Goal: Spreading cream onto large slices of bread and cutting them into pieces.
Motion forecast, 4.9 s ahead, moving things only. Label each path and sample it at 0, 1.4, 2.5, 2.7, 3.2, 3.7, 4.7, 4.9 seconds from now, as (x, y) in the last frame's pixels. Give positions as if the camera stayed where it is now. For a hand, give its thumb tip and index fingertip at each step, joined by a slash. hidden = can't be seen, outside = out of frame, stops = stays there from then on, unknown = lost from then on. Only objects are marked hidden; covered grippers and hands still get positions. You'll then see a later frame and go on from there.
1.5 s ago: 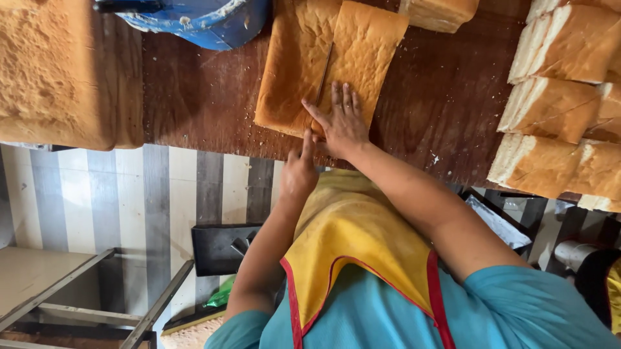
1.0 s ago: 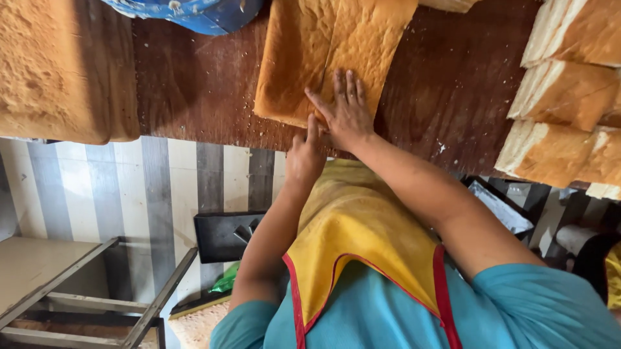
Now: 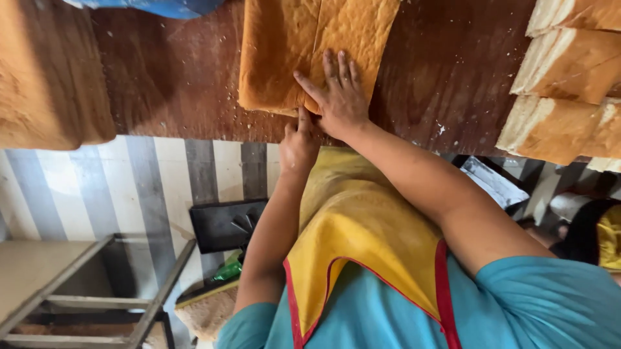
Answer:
long bread knife: hidden hidden outside outside outside (326, 53) (368, 83) (361, 83)
long half of bread slab: (278, 56) (278, 56) outside outside outside outside outside hidden
long half of bread slab: (349, 47) (369, 39) outside outside outside outside hidden hidden
stacked bread piece: outside outside outside outside outside outside (373, 90) (374, 87)
left hand: (312, 138)/(300, 105) (302, 142)/(303, 118) (288, 83)/(293, 68) (279, 34)/(285, 18) outside (298, 113)/(303, 106) (320, 167)/(325, 136) (314, 173)/(321, 138)
right hand: (318, 107)/(295, 69) (334, 117)/(341, 73) outside outside unknown

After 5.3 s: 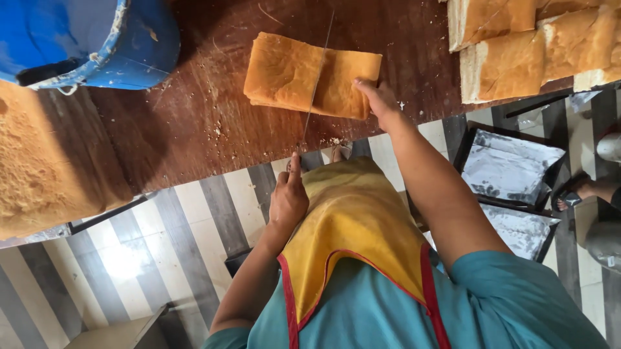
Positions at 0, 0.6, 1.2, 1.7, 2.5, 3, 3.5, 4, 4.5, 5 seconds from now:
long bread knife: (314, 95) (315, 96) (316, 100) hidden hidden hidden (300, 156) (322, 72) (349, 99) (342, 107)
stacked bread piece: (344, 83) (350, 79) (350, 79) (350, 79) (350, 79) (350, 79) (337, 95) (358, 97) (347, 92) (341, 86)
left hand: (297, 181)/(294, 153) (299, 188)/(296, 159) (301, 194)/(297, 162) (304, 149)/(303, 119) (297, 172)/(295, 149) (307, 157)/(304, 127) (288, 207)/(288, 185) (301, 156)/(300, 130) (309, 173)/(312, 150) (304, 186)/(308, 161)
right hand: (358, 82)/(366, 82) (324, 80)/(331, 49) (323, 83)/(331, 53) (308, 105)/(291, 70) (295, 95)/(288, 67) (304, 97)/(301, 71) (327, 72)/(329, 50) (380, 97)/(384, 89) (365, 100)/(386, 87) (358, 88)/(376, 58)

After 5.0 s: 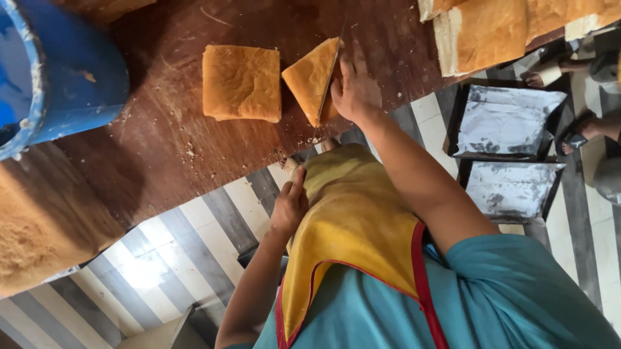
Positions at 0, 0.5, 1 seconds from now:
long bread knife: (324, 105) (332, 74) (325, 84)
left hand: (302, 192)/(300, 167) (312, 155)/(311, 129) (308, 154)/(306, 127)

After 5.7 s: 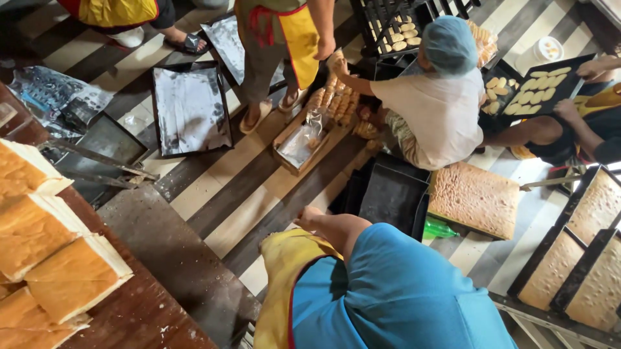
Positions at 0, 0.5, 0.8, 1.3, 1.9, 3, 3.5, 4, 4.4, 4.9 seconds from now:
long bread knife: hidden hidden hidden hidden hidden (335, 249) (302, 239) (196, 248) (123, 254) (148, 333)
stacked bread piece: hidden (260, 230) (260, 230) (260, 230) (260, 230) (260, 230) (265, 200) (254, 221) (196, 205) (27, 156)
right hand: (295, 221)/(299, 220) (274, 234)/(270, 231) (253, 250)/(240, 246) (271, 268)/(243, 267) (272, 259)/(251, 263) (266, 258)/(247, 261) (262, 194)/(270, 184) (268, 200)/(273, 202) (207, 199)/(214, 205) (31, 156)/(45, 158)

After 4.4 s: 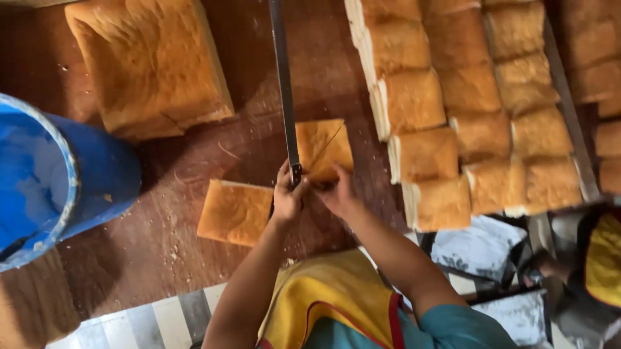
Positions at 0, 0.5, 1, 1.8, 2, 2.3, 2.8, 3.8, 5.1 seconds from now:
long bread knife: (285, 92) (187, 109) (214, 146) (268, 158) (250, 184) (268, 226) (274, 231) (273, 211) (270, 253)
stacked bread piece: (322, 150) outside outside hidden hidden hidden hidden hidden hidden
stacked bread piece: (236, 212) (236, 212) (236, 212) (303, 207) (301, 211) (289, 206) (288, 204) (274, 210) (271, 216)
left hand: (305, 183)/(304, 173) (245, 202)/(244, 195) (224, 217)/(225, 205) (267, 238)/(274, 225) (259, 262)/(262, 252) (251, 289)/(249, 277) (257, 300)/(253, 277) (259, 270)/(259, 250) (259, 312)/(256, 282)
right hand: (332, 163)/(319, 165) outside/(347, 7) outside/(358, 3) (332, 203)/(325, 193) (328, 207)/(320, 203) (313, 200)/(310, 196) (306, 194)/(304, 192) (282, 204)/(293, 178) (257, 235)/(253, 205)

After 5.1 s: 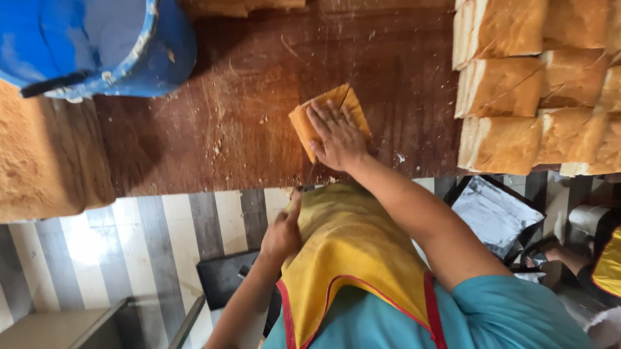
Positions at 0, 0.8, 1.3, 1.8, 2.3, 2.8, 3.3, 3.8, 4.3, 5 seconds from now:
long bread knife: (315, 167) (347, 78) (352, 77) (309, 174) (328, 113) (350, 17) outside (263, 1) outside (301, 72)
long half of bread slab: (277, 5) (277, 5) (277, 5) (277, 5) (277, 5) (277, 5) (277, 5) (277, 5) outside (336, 51)
stacked bread piece: (330, 122) (330, 122) (330, 122) (335, 116) (344, 120) (358, 100) outside outside stops
left hand: (294, 224)/(297, 192) (312, 193)/(312, 167) (309, 199)/(310, 174) (288, 220)/(292, 200) (307, 185)/(306, 180) (342, 117)/(344, 105) (360, 49)/(360, 44) (300, 72)/(296, 72) (312, 73)/(302, 75) (301, 150)/(293, 143)
right hand: (309, 142)/(311, 109) (309, 141)/(309, 109) (313, 139)/(314, 106) (347, 105)/(366, 83) (368, 123)/(372, 110) (365, 125)/(353, 135) outside outside outside (390, 54)/(393, 35)

